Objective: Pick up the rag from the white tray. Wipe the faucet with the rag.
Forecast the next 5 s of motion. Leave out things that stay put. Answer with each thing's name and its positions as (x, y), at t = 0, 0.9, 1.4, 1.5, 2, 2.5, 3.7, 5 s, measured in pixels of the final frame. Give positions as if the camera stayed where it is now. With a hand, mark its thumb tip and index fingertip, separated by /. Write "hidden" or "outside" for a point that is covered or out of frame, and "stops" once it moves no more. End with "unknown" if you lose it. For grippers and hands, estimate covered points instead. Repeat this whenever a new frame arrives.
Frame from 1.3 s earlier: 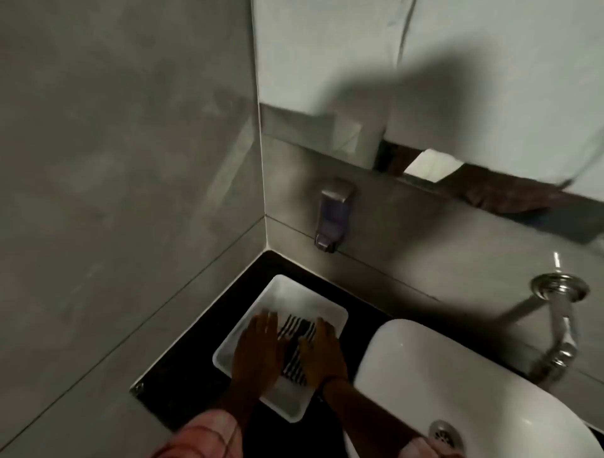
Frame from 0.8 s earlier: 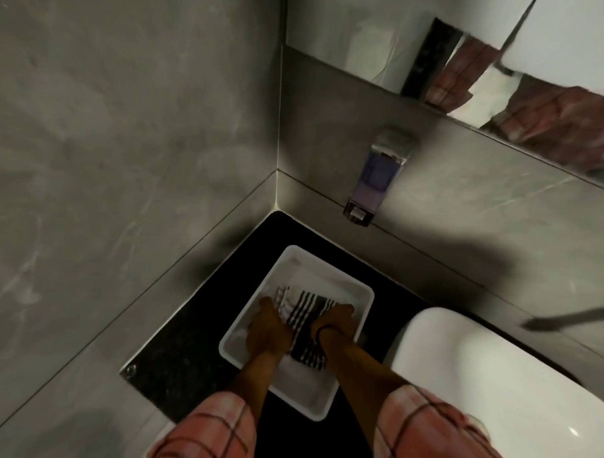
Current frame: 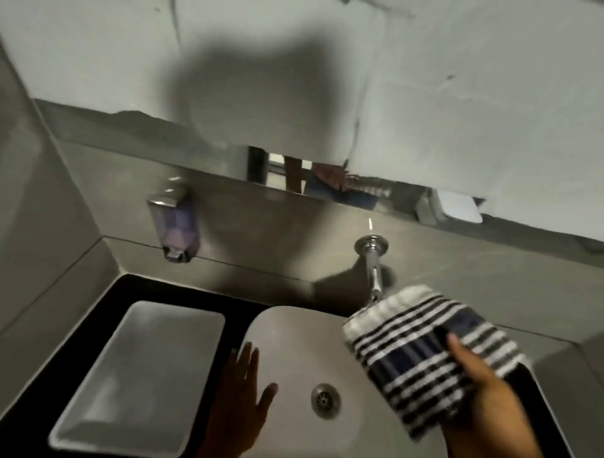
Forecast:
dark and white striped rag: (429, 357) (376, 249) (362, 272) (359, 271) (371, 253) (355, 260) (379, 278) (371, 277)
left hand: (273, 382)/(254, 348) (260, 372)/(239, 347) (265, 367)/(244, 348) (263, 367)/(242, 347) (261, 369)/(240, 341) (258, 367)/(237, 352) (270, 366)/(247, 330) (270, 369)/(244, 352)
right hand: (437, 338)/(407, 332) (354, 270)/(375, 245) (388, 257)/(351, 263) (387, 256)/(350, 261) (358, 287)/(366, 246) (354, 290)/(363, 282) (388, 246)/(361, 258) (363, 272)/(372, 278)

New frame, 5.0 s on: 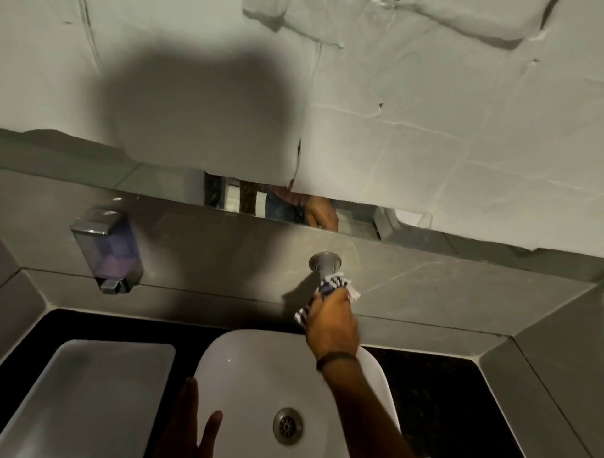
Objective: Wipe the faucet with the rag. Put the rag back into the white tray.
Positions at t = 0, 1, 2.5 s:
dark and white striped rag: (327, 295) (322, 313) (83, 435)
left hand: (224, 405)/(196, 387) (222, 403)/(197, 387) (57, 429)/(67, 406)
right hand: (318, 291)/(328, 296) (319, 306)/(329, 298) (115, 394)/(143, 364)

